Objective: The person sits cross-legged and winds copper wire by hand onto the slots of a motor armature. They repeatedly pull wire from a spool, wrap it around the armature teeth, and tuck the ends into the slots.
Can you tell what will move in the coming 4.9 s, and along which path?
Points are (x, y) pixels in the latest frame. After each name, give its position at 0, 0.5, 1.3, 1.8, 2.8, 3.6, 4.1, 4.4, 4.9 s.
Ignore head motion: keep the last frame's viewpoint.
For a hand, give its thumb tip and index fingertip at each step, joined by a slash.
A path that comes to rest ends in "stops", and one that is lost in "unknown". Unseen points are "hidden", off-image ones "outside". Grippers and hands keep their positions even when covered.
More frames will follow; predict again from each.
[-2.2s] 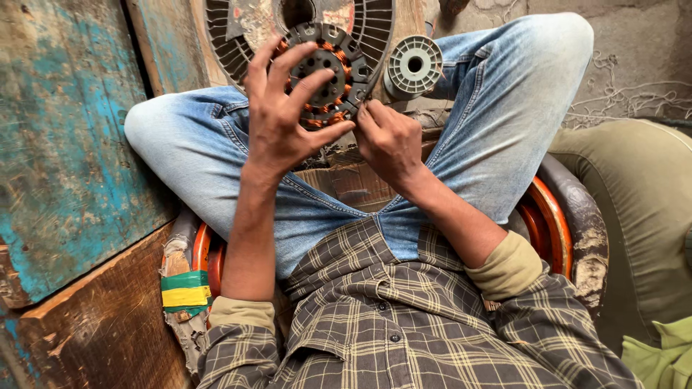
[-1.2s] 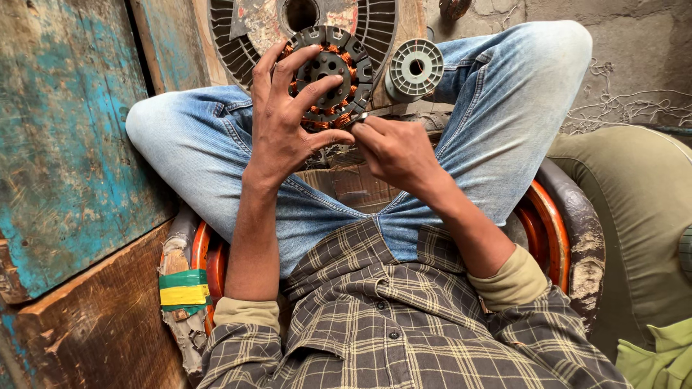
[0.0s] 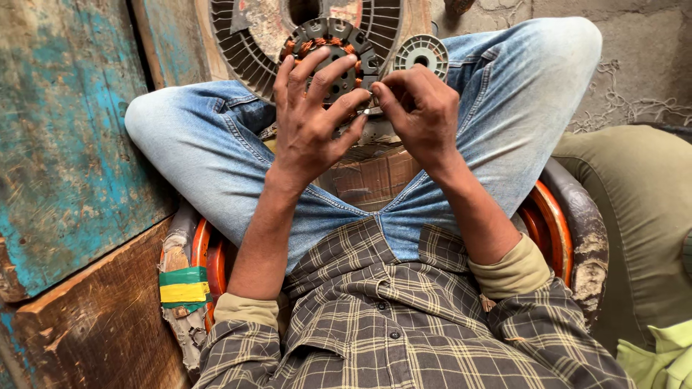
round motor armature with copper coils: (328, 69) (328, 73) (329, 74) (332, 68) (343, 66) (329, 65) (322, 65) (330, 82) (340, 80)
thin copper wire strand: (372, 91) (372, 98) (364, 102) (382, 81) (374, 109) (358, 72) (370, 76) (378, 87) (387, 96)
left hand: (366, 118)/(365, 98) (363, 118)/(366, 96) (362, 134)/(358, 86) (357, 128)/(367, 97) (363, 121)/(373, 88) (361, 96)/(353, 80) (366, 79)/(355, 78) (374, 84)/(364, 80) (383, 92)/(374, 83)
right hand: (378, 85)/(385, 85) (371, 108)/(373, 102) (364, 107)/(372, 102) (386, 83)/(393, 76) (376, 126)/(376, 113) (360, 77)/(367, 67) (379, 89)/(374, 75) (388, 95)/(386, 83) (393, 106)/(394, 96)

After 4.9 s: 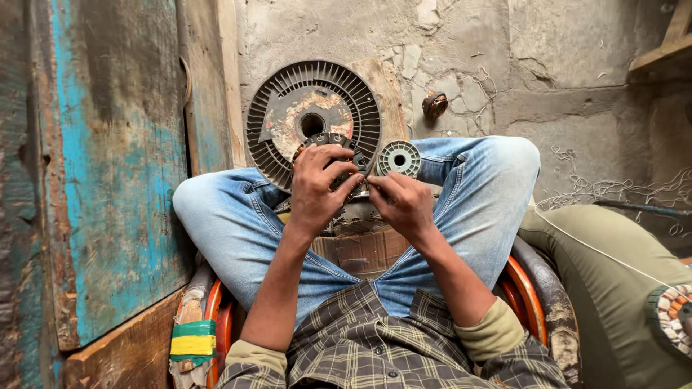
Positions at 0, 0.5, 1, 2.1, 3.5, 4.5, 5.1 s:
thin copper wire strand: (365, 179) (356, 193) (352, 203) (371, 175) (369, 172) (366, 173) (361, 179)
left hand: (361, 177)/(354, 171) (351, 163)/(347, 156) (354, 164)/(351, 155) (357, 177)/(350, 177) (361, 172)/(353, 173) (361, 172)/(353, 171) (356, 190)/(356, 171)
right hand: (370, 187)/(370, 180) (353, 202)/(359, 205) (355, 215)/(353, 205) (377, 179)/(381, 174) (375, 172)/(374, 170) (364, 180)/(371, 175) (356, 196)/(359, 189)

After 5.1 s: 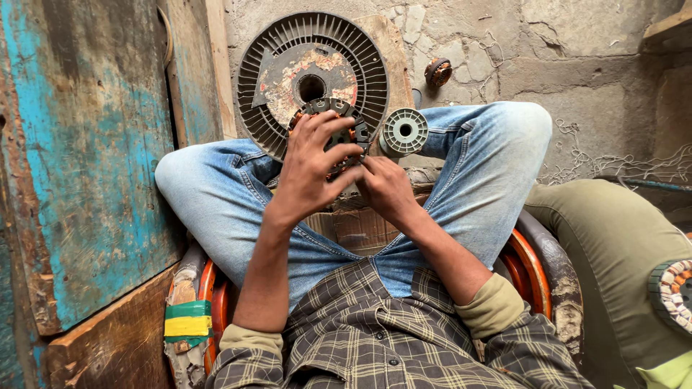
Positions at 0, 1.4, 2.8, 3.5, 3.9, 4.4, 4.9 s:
thin copper wire strand: (362, 159) (374, 183) (359, 150) (347, 171) (351, 159) (356, 146) (362, 154)
left hand: (358, 171)/(357, 150) (357, 196)/(346, 192) (350, 163)/(346, 158) (347, 164)/(345, 155) (345, 163)/(345, 153) (354, 172)/(354, 154) (352, 172)/(353, 155)
right hand: (357, 176)/(360, 169) (385, 167)/(383, 155) (365, 152)/(360, 147) (348, 180)/(345, 172) (352, 167)/(352, 163) (363, 147)/(368, 144) (365, 159)/(367, 156)

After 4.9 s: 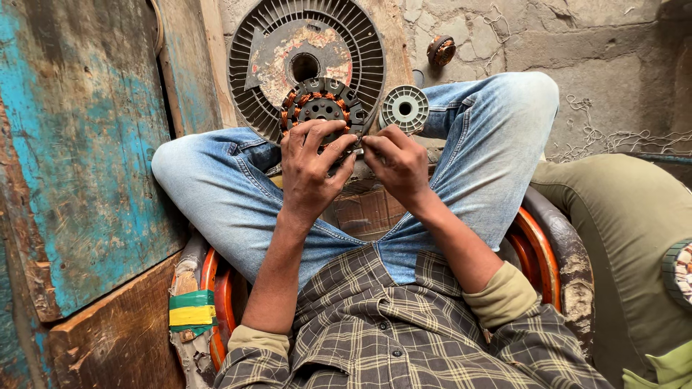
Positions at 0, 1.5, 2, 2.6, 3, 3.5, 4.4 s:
thin copper wire strand: (361, 139) (363, 137) (356, 148) (352, 156) (350, 141) (362, 137) (351, 153)
left hand: (351, 158)/(351, 140) (351, 161)/(356, 142) (351, 162)/(347, 136) (347, 168)/(347, 144) (349, 151)/(346, 147) (354, 144)/(345, 148) (353, 139)/(346, 137)
right hand: (365, 144)/(367, 141) (369, 138)/(372, 133) (355, 159)/(356, 154) (354, 163)/(355, 158) (356, 144)/(362, 137) (369, 141)/(373, 136) (353, 168)/(356, 163)

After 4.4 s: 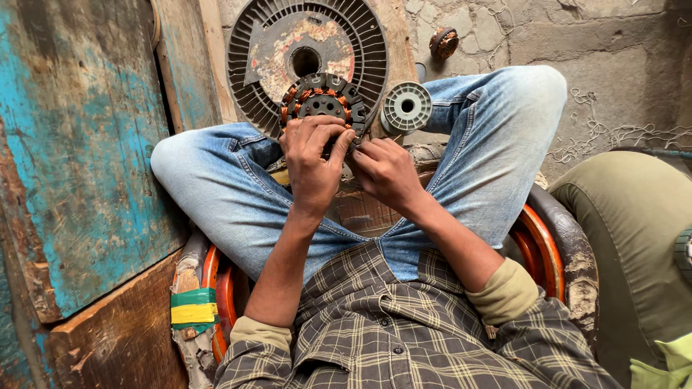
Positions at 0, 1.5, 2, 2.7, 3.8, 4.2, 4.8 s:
small grey spool of copper wire: (405, 108) (405, 108) (405, 108) (396, 148) (400, 97) (404, 101) (404, 101)
thin copper wire strand: (353, 148) (369, 137) (371, 115) (357, 139) (359, 127) (382, 114) (398, 89)
right hand: (355, 163)/(357, 158) (384, 147)/(383, 136) (386, 93)/(386, 89) (400, 168)/(398, 155) (380, 128)/(385, 75) (409, 93)/(415, 91) (448, 19)/outside

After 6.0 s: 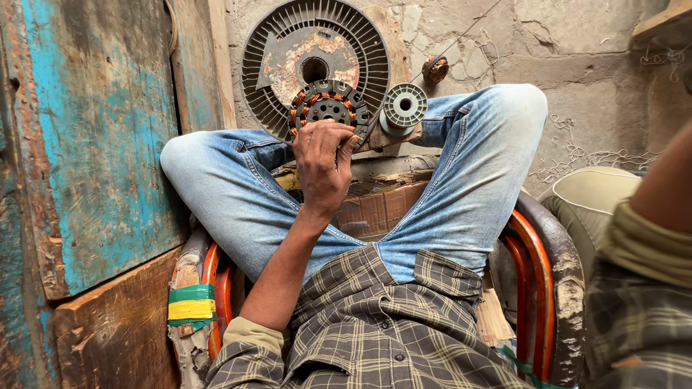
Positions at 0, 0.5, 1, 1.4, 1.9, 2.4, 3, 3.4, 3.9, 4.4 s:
thin copper wire strand: (438, 59) (450, 63) (479, 49) (505, 36) (367, 140) (366, 141) (351, 156) (353, 153) (360, 136) (365, 136)
left hand: (358, 138)/(352, 137) (358, 139)/(351, 137) (355, 139)/(348, 138) (355, 142)/(352, 135) (363, 138)/(357, 131) (347, 134)/(349, 125) (347, 139)/(349, 128) (347, 140)/(350, 130) (361, 155)/(352, 144) (360, 153)/(358, 143)

